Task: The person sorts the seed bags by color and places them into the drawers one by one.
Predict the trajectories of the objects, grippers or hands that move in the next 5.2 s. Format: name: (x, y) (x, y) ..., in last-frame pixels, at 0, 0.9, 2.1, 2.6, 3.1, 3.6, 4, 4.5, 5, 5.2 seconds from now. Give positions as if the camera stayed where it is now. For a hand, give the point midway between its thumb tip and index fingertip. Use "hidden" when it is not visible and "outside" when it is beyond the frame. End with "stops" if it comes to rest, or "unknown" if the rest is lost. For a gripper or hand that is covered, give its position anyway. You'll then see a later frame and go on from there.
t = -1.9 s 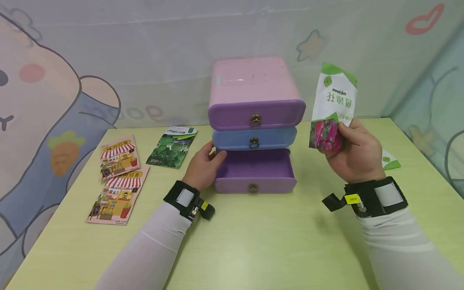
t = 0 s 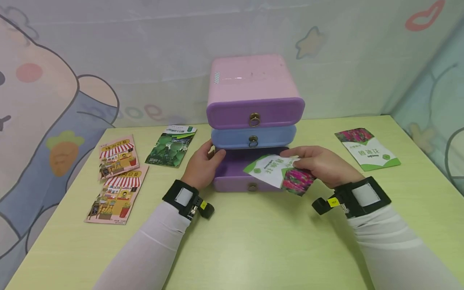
white and green seed bag with pink flowers: (279, 174) (276, 167) (275, 163) (272, 162) (271, 161) stops
right hand: (290, 159) (288, 156) (289, 154) (287, 154) (283, 152) stops

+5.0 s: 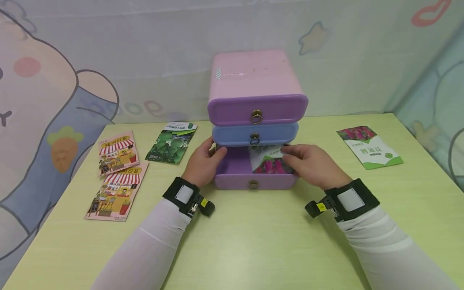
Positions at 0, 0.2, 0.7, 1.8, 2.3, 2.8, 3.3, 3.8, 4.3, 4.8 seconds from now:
right hand: (284, 151) (284, 152) (285, 151) (286, 155) (291, 155) (308, 140) (332, 132) (303, 178) (284, 194) (267, 186)

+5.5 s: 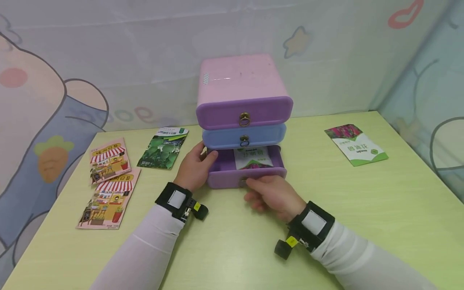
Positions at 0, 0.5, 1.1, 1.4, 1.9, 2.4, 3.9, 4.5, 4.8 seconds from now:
right hand: (251, 184) (251, 186) (251, 189) (253, 191) (255, 193) (254, 195) (357, 160) (365, 159) (360, 146)

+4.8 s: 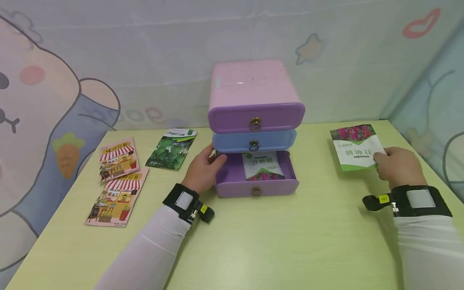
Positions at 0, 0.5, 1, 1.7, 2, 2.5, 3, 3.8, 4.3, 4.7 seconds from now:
white and green seed bag with pink flowers: (358, 147) (348, 155) (321, 175) (290, 173) (282, 170) (274, 165) (269, 163) (261, 161) stops
right hand: (371, 154) (355, 161) (331, 173) (306, 171) (298, 169) (289, 164) (284, 157) (281, 166) (269, 174) (268, 176)

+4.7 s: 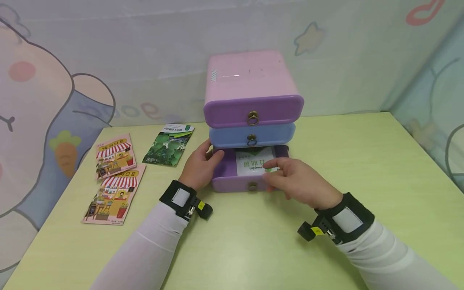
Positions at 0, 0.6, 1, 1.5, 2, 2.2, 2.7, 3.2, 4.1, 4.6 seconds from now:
purple plastic drawer: (252, 180) (252, 180) (253, 179) (253, 169) (253, 168) (253, 168) (253, 167) (254, 166) stops
right hand: (266, 172) (264, 190) (263, 195) (259, 180) (259, 179) (259, 179) (259, 178) (260, 176) (259, 174) (256, 172)

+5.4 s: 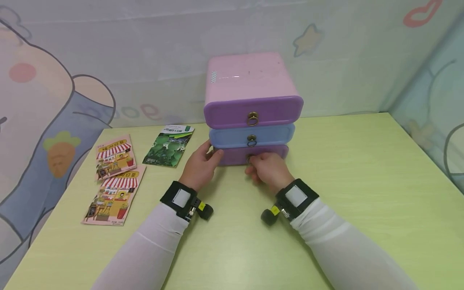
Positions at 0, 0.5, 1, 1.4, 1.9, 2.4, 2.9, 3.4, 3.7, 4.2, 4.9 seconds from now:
right hand: (255, 162) (262, 157) (259, 146) (253, 146) (255, 148) (257, 150) (257, 151) (258, 153) stops

